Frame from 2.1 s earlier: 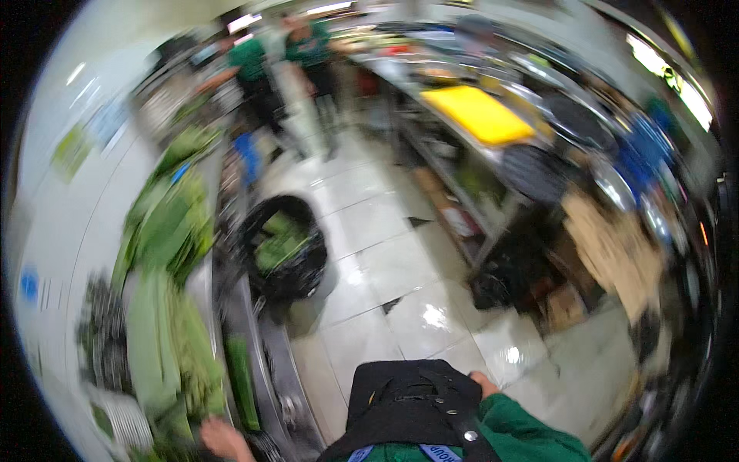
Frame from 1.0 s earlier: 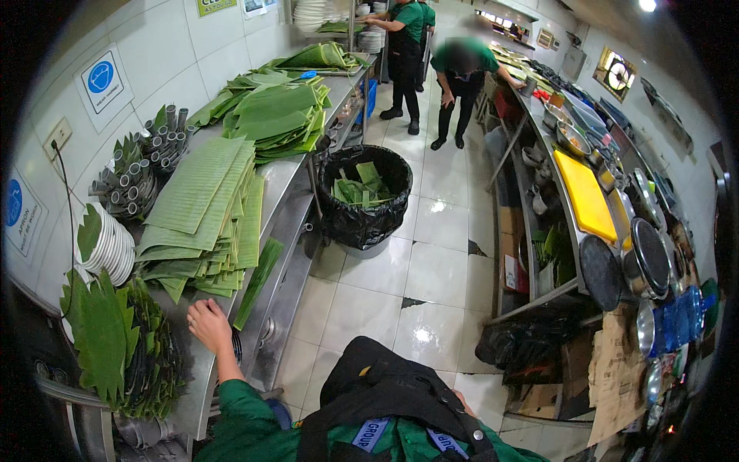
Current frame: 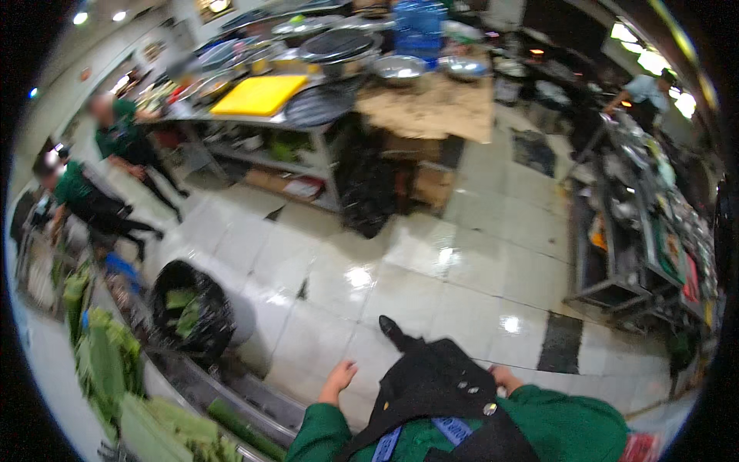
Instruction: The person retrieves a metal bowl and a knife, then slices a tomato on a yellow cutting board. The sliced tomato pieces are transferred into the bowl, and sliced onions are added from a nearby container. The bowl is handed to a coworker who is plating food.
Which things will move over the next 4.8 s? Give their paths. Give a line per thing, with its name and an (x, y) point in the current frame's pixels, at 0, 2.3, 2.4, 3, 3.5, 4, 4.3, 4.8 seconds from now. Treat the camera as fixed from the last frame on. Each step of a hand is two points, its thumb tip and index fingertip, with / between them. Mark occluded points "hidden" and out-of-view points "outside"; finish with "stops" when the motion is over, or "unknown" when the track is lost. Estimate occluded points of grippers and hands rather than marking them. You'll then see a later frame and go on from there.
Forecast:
left hand: (358, 367)/(354, 361) (559, 456)/(554, 459) (558, 455)/(553, 458) (562, 380)/(555, 377) (550, 443)/(544, 443) (575, 442)/(571, 443) (567, 447)/(560, 450) outside
right hand: (487, 377)/(488, 373) (622, 326)/(619, 328) (615, 342)/(611, 342) (618, 349)/(617, 351) (604, 344)/(601, 343) (598, 351)/(597, 350) (609, 353)/(607, 351) (583, 394)/(580, 391)

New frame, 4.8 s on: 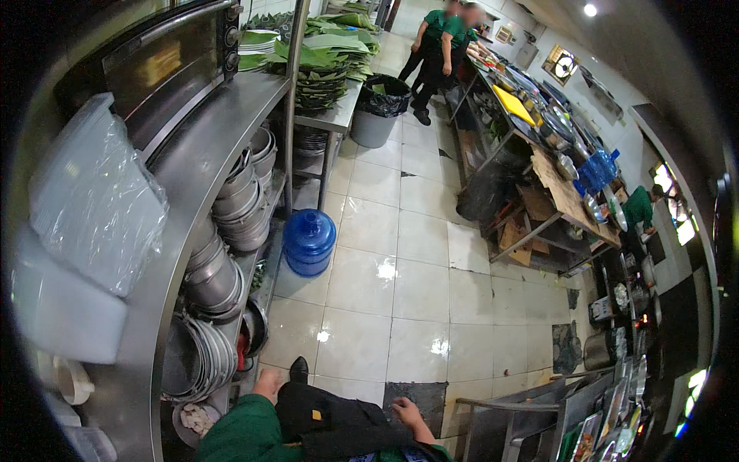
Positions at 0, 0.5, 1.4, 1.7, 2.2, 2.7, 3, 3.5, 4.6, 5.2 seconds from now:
left hand: (278, 359)/(282, 360) (264, 289)/(296, 238) (452, 280)/(496, 248) (433, 276)/(456, 256) (418, 270)/(438, 255) (293, 357)/(298, 359) (267, 362)/(272, 364) (238, 347)/(244, 346) (238, 349)/(247, 343) (232, 350)/(238, 343)
right hand: (393, 406)/(394, 403) (422, 414)/(422, 414) (419, 392)/(420, 390) (421, 406)/(422, 404) (409, 384)/(409, 380) (380, 386)/(378, 380) (350, 378)/(349, 372) (269, 322)/(271, 306) (259, 329)/(263, 327) (250, 333)/(254, 331)

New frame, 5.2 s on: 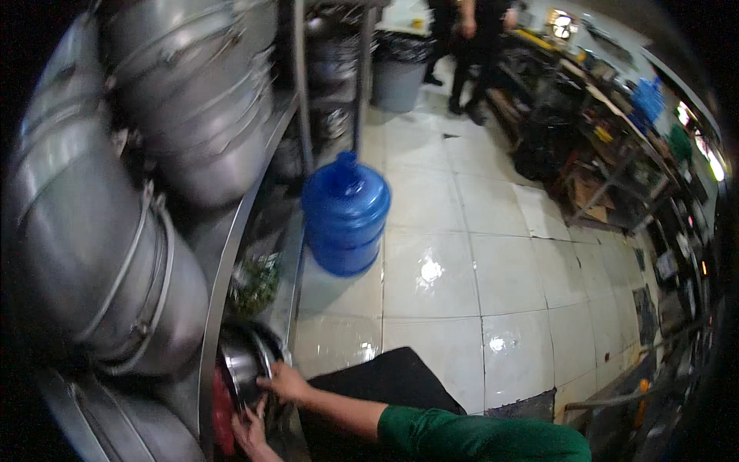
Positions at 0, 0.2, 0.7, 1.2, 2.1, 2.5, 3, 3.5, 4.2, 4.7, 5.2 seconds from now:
dented perforated metal bowl: hidden (285, 341) (285, 341) (285, 341) (285, 341) (389, 315) (370, 350) (347, 321) (553, 430) hidden hidden
steel mixing bowl: (268, 355) (277, 361) (268, 340) (338, 277) (463, 292) (465, 315) (320, 301) (266, 229) (266, 229) (266, 229) hidden
steel bowl with red mesh bag: (234, 385) (241, 381) (246, 384) (245, 389) (247, 364) stops
left hand: (234, 407)/(245, 394) (237, 410)/(264, 398) (236, 411)/(269, 402) (256, 403)/(270, 391) (284, 350)/(281, 349) (383, 342)/(359, 347) (353, 333)/(341, 328) (330, 355)/(324, 347) (491, 405)/(484, 406) (371, 446)/(370, 432) outside
right hand: (258, 382)/(268, 375) (283, 366)/(285, 357) (294, 365)/(300, 362) (368, 314)/(368, 307) (473, 330)/(484, 319) (478, 350)/(479, 346) (379, 318)/(377, 321) (330, 331)/(325, 315) (533, 428)/(530, 423) unknown

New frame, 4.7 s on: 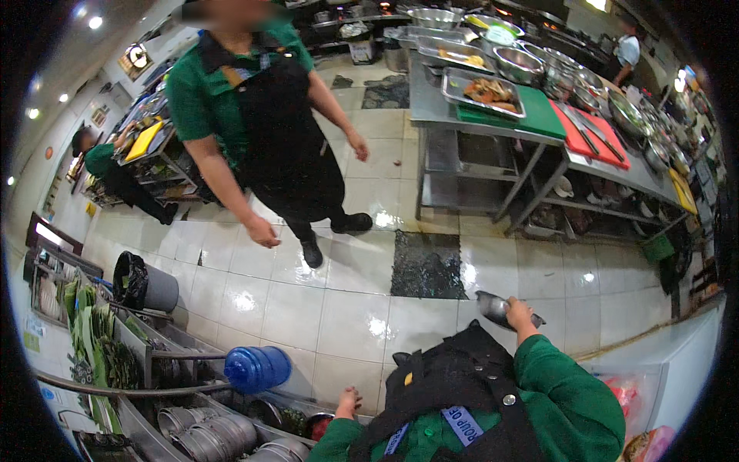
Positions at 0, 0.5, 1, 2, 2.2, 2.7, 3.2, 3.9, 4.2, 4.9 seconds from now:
dented perforated metal bowl: (506, 311) (542, 318) (572, 308) (671, 269) (681, 230) (675, 183) stops
left hand: (358, 390)/(356, 387) (416, 336)/(413, 332) (454, 346)/(447, 340) (660, 242)/(657, 243) (674, 220)/(667, 222) (680, 220)/(674, 216) (685, 232)/(684, 232) (700, 234)/(698, 233) (689, 237)/(685, 236) (691, 291)/(687, 295)
right hand: (505, 308)/(509, 304) (547, 319)/(552, 313) (568, 313)/(573, 304) (661, 291)/(665, 292) (679, 254)/(681, 251) (683, 233)/(685, 224) (689, 283)/(692, 280) (699, 250)/(699, 246) (694, 227)/(694, 224) (689, 225)/(689, 222)

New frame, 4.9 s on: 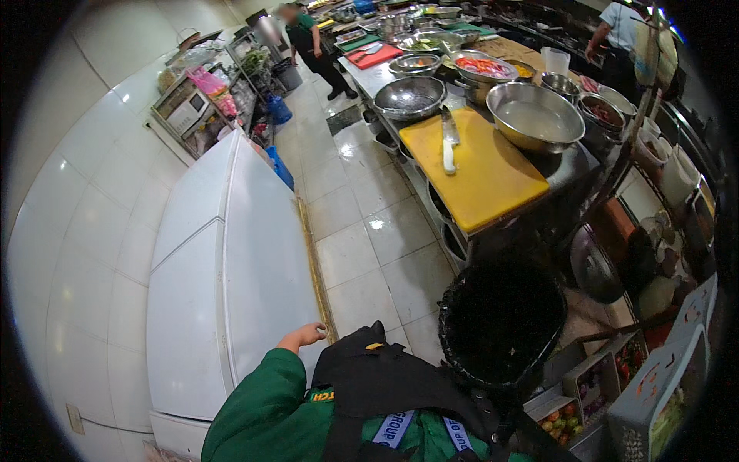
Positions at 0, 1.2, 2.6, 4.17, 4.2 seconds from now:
white-handled knife: (448, 139) (448, 139) (462, 142) (477, 136) (476, 136)
handful of small tomatoes: hidden (382, 226) (276, 50) (336, 141) (336, 141)
left hand: (327, 337)/(325, 327) (359, 207)/(384, 210) (261, 58)/(269, 49) (324, 140)/(332, 135) (324, 139)/(332, 135)
right hand: (555, 421)/(565, 424) (373, 237)/(386, 217) (458, 160)/(462, 160) (472, 153)/(477, 155) (471, 153)/(476, 155)

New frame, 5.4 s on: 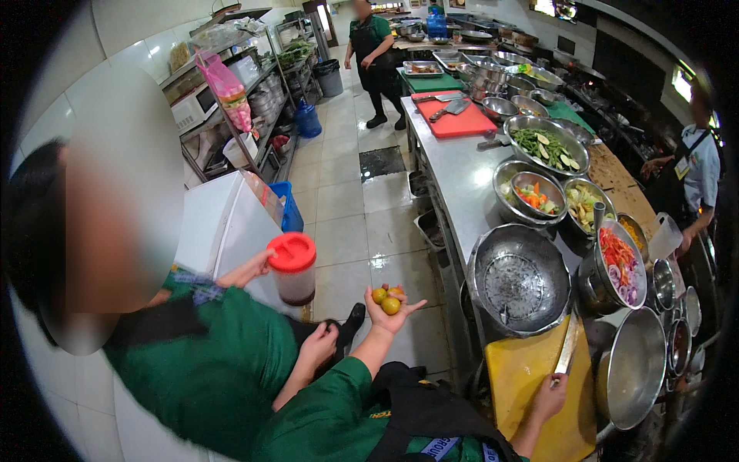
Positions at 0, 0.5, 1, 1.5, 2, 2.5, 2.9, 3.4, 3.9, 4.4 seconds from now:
white-handled knife: (566, 351) (565, 352) (565, 350) (566, 350) (566, 351) (566, 350) (558, 372) stops
handful of small tomatoes: (388, 300) (387, 300) (384, 298) (384, 300) (371, 207) (367, 240) (366, 259) (401, 286) (407, 308) (458, 378)
left hand: (370, 286)/(383, 287) (369, 287)/(383, 287) (366, 285)/(380, 286) (367, 286)/(380, 287) (341, 200)/(360, 191) (344, 230)/(357, 226) (346, 244)/(361, 241) (381, 268)/(397, 270) (401, 285)/(413, 294) (488, 364)/(485, 374)
right hand: (551, 377)/(554, 380) (550, 378)/(553, 380) (550, 378)/(553, 381) (551, 377)/(554, 380) (551, 377)/(555, 380) (550, 378)/(554, 380) (599, 351)/(615, 343) (561, 270)/(588, 130) (654, 340)/(661, 326) (511, 345)/(550, 241)

